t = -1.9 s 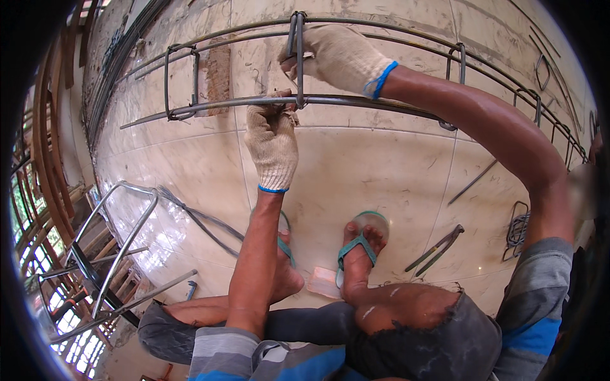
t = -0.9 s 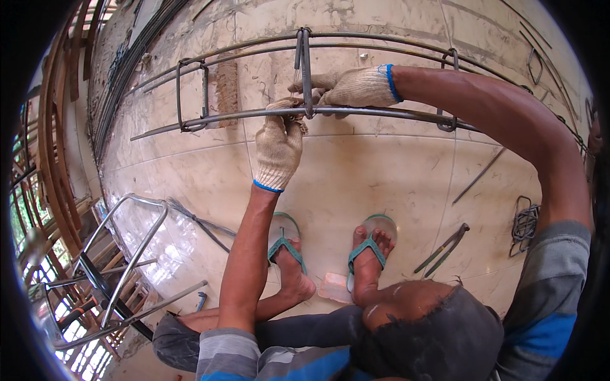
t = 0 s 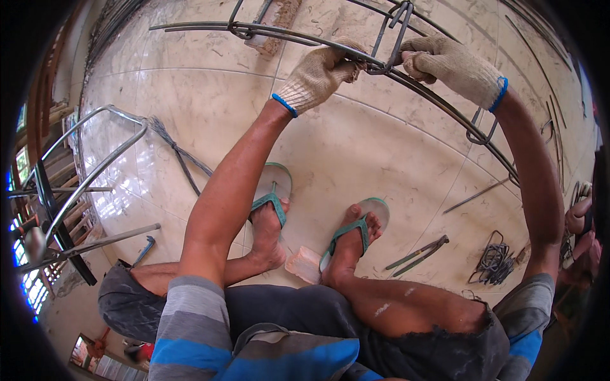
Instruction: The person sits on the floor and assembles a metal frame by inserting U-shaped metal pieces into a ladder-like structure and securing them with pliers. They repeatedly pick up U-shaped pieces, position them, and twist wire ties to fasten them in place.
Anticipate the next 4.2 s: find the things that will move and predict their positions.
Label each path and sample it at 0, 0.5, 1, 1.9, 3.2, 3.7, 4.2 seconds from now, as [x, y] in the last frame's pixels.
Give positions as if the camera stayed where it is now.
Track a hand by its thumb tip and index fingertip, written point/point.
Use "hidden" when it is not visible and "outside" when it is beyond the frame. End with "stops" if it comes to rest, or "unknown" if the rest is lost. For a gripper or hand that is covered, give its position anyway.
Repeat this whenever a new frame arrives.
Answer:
short thin tie wire: [376, 65] [393, 62] [377, 67] [378, 68] [370, 68] stops
right hand: [409, 58]/[403, 69] [391, 100]/[399, 81] [399, 69]/[393, 65] [398, 88]/[391, 78] [376, 83]/[367, 67] [382, 96]/[371, 74] [412, 116]/[395, 93]

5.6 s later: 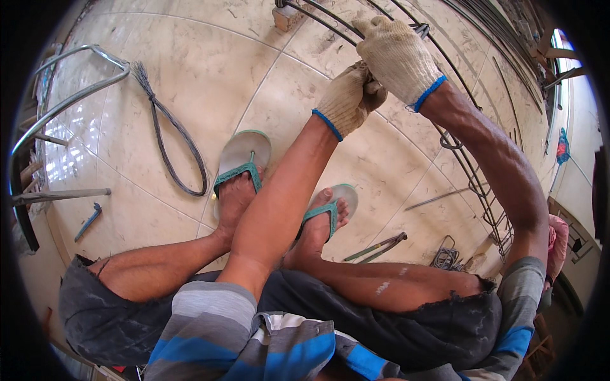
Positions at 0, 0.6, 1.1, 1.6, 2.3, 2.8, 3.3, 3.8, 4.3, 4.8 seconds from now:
green-handled pincer pliers: [379, 248] [379, 248] [379, 248] [379, 248] [379, 248] [379, 248] [379, 248] [384, 245] [406, 228] [412, 128]
short thin tie wire: hidden [371, 66] [365, 63] [362, 71] [357, 70] [357, 68] [383, 78] stops
left hand: [366, 64]/[376, 64] [353, 67]/[357, 61] [357, 63]/[350, 68] [352, 62]/[345, 66] [359, 67]/[349, 66] [349, 77]/[337, 75] [376, 31]/[347, 29] [397, 47]/[377, 50] [414, 63]/[396, 63] [425, 69]/[408, 69]
right hand: [378, 54]/[373, 49] [373, 93]/[375, 76] [363, 70]/[342, 84] [354, 81]/[349, 83] [365, 86]/[343, 83] [297, 142]/[292, 135] [358, 205]/[370, 196] [353, 246]/[373, 249] [385, 232]/[386, 222] [395, 165]/[384, 157]

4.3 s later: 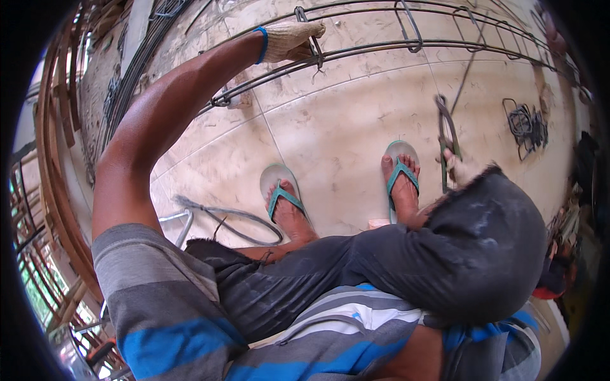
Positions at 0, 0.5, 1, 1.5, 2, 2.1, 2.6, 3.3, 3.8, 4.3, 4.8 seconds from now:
green-handled pincer pliers: [447, 136] [358, 101] [328, 109] [322, 105] [318, 109] [315, 112] [347, 106] [329, 115] [338, 116] [337, 101] [335, 103]
short thin tie wire: [317, 70] [317, 70] [331, 68] [333, 66] [332, 62] [331, 63] [323, 62] [326, 64] [333, 64] [337, 64] [331, 66]
left hand: [324, 29]/[317, 42] [333, 24]/[328, 36] [340, 25]/[334, 35] [341, 23]/[336, 35] [341, 25]/[337, 35] [342, 26]/[338, 36] [343, 17]/[337, 29] [329, 27]/[317, 32] [343, 89]/[353, 105] [349, 93]/[350, 111] [331, 39]/[329, 52]
right hand: [444, 150]/[442, 140] [379, 114]/[373, 113] [322, 135]/[334, 118] [313, 126]/[326, 111] [316, 118]/[319, 109] [314, 112]/[310, 111] [348, 111]/[354, 122] [336, 111]/[323, 123] [342, 113]/[333, 125] [336, 129]/[359, 109] [341, 127]/[357, 99]

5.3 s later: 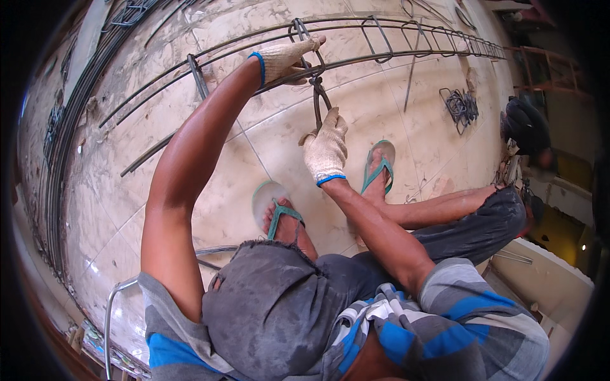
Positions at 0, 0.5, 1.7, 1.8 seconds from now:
green-handled pincer pliers: [322, 110] [322, 108] [317, 124] [317, 123]
right hand: [311, 135]/[338, 109] [324, 121]/[330, 109] [319, 122]/[301, 119] [318, 122]/[303, 118]

